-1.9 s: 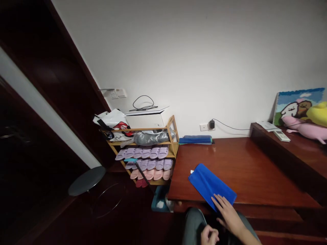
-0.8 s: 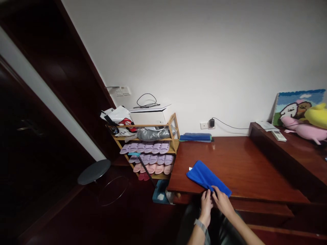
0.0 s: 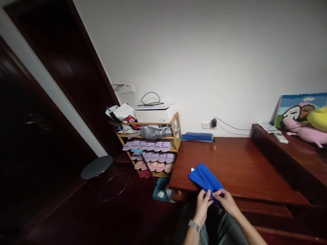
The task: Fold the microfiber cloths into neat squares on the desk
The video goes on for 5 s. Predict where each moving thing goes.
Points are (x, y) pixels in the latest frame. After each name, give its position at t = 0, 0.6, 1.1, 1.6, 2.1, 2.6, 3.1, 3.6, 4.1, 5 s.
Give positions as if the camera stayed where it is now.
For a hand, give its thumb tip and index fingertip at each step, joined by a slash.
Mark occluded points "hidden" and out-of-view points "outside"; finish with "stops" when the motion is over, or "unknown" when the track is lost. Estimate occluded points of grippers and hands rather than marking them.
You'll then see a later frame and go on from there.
blue microfiber cloth: (207, 182) (213, 188) (217, 174) (214, 181) (213, 181) (212, 183) (193, 191) (204, 211) (206, 213) (202, 207)
left hand: (209, 190)/(209, 195) (177, 184)/(177, 188) (163, 164)/(165, 166) (177, 178)/(172, 177) (210, 175)/(207, 174) (212, 194)/(213, 199) (189, 210)/(191, 210) (180, 199)/(183, 209) (170, 179)/(170, 190) (156, 167)/(160, 171)
right hand: (214, 192)/(215, 197) (260, 183)/(259, 185) (272, 168)/(272, 169) (262, 190)/(260, 189) (237, 188)/(235, 183) (222, 204)/(217, 204) (197, 219)/(193, 211) (232, 240)/(234, 219) (255, 235)/(254, 222) (248, 223)/(248, 222)

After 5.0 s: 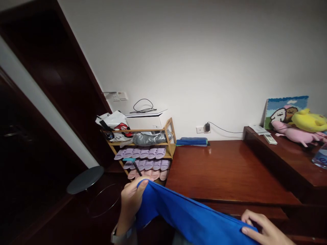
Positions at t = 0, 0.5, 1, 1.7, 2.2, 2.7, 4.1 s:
blue microfiber cloth: (193, 218) (195, 213) (215, 191) (215, 175) (216, 172) stops
left hand: (145, 178)/(150, 182) (136, 176)/(140, 181) (156, 165)/(156, 170) (178, 158)/(177, 161) (179, 156)/(178, 156) (187, 163)/(187, 158) (186, 163)/(185, 157)
right hand: (241, 232)/(242, 230) (261, 219)/(258, 219) (275, 178)/(273, 177) (244, 157)/(246, 159) (247, 158)/(247, 157) (197, 164)/(197, 159) (191, 163)/(192, 158)

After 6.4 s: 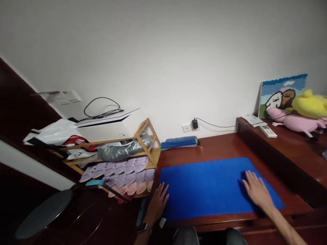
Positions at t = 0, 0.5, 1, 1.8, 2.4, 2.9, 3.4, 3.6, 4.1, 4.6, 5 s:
left hand: (168, 194)/(169, 184) (173, 176)/(171, 168) (172, 176)/(171, 168) (170, 174)/(168, 167) (167, 177)/(167, 170) (170, 204)/(170, 192) (169, 202)/(169, 191) (167, 202)/(170, 191) (166, 202)/(169, 192) (177, 175)/(176, 169) (190, 173)/(189, 165)
right hand: (242, 182)/(242, 171) (214, 168)/(215, 161) (244, 162)/(246, 157) (221, 166)/(223, 159) (235, 164)/(238, 157) (174, 199)/(175, 187) (261, 193)/(262, 182) (260, 192)/(261, 181) (259, 191)/(261, 181) (195, 170)/(195, 161) (193, 175)/(191, 167)

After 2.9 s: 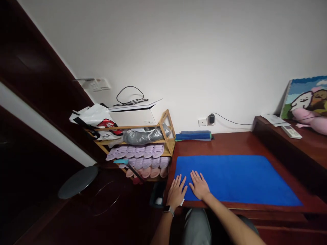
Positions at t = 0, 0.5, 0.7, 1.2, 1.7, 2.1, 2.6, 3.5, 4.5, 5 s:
blue microfiber cloth: (231, 178) (231, 178) (231, 178) (231, 178) (231, 178) (231, 178) (231, 178) (231, 178) (231, 178) (229, 166)
left hand: (186, 187)/(186, 177) (185, 185)/(185, 176) (184, 185)/(185, 176) (182, 185)/(185, 176) (192, 163)/(191, 157) (204, 163)/(203, 155) (184, 163)/(182, 156) (182, 161)/(179, 155) unknown
right hand: (191, 182)/(191, 173) (276, 188)/(277, 179) (275, 187)/(276, 178) (275, 187)/(276, 178) (211, 160)/(211, 153) (207, 165)/(205, 158) (232, 159)/(233, 153) (258, 159)/(259, 154) (263, 154)/(261, 154) (262, 153)/(260, 154)

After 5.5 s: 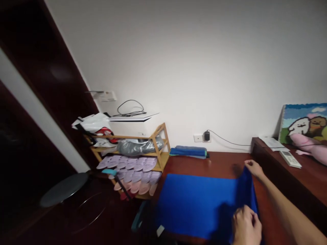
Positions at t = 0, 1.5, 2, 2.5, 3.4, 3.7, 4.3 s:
blue microfiber cloth: (209, 204) (179, 211) (179, 214) outside (203, 222) (203, 212) (204, 213)
left hand: (254, 220)/(258, 219) (151, 234)/(156, 231) (146, 208)/(149, 209) (144, 193)/(146, 192) (171, 171)/(170, 172) (185, 171)/(187, 168) (199, 182)/(199, 175)
right hand: (245, 163)/(245, 165) (168, 177)/(167, 179) (196, 174)/(196, 174) (229, 190)/(228, 182) (232, 180)/(232, 178) (219, 170)/(218, 168) (204, 181)/(206, 174)

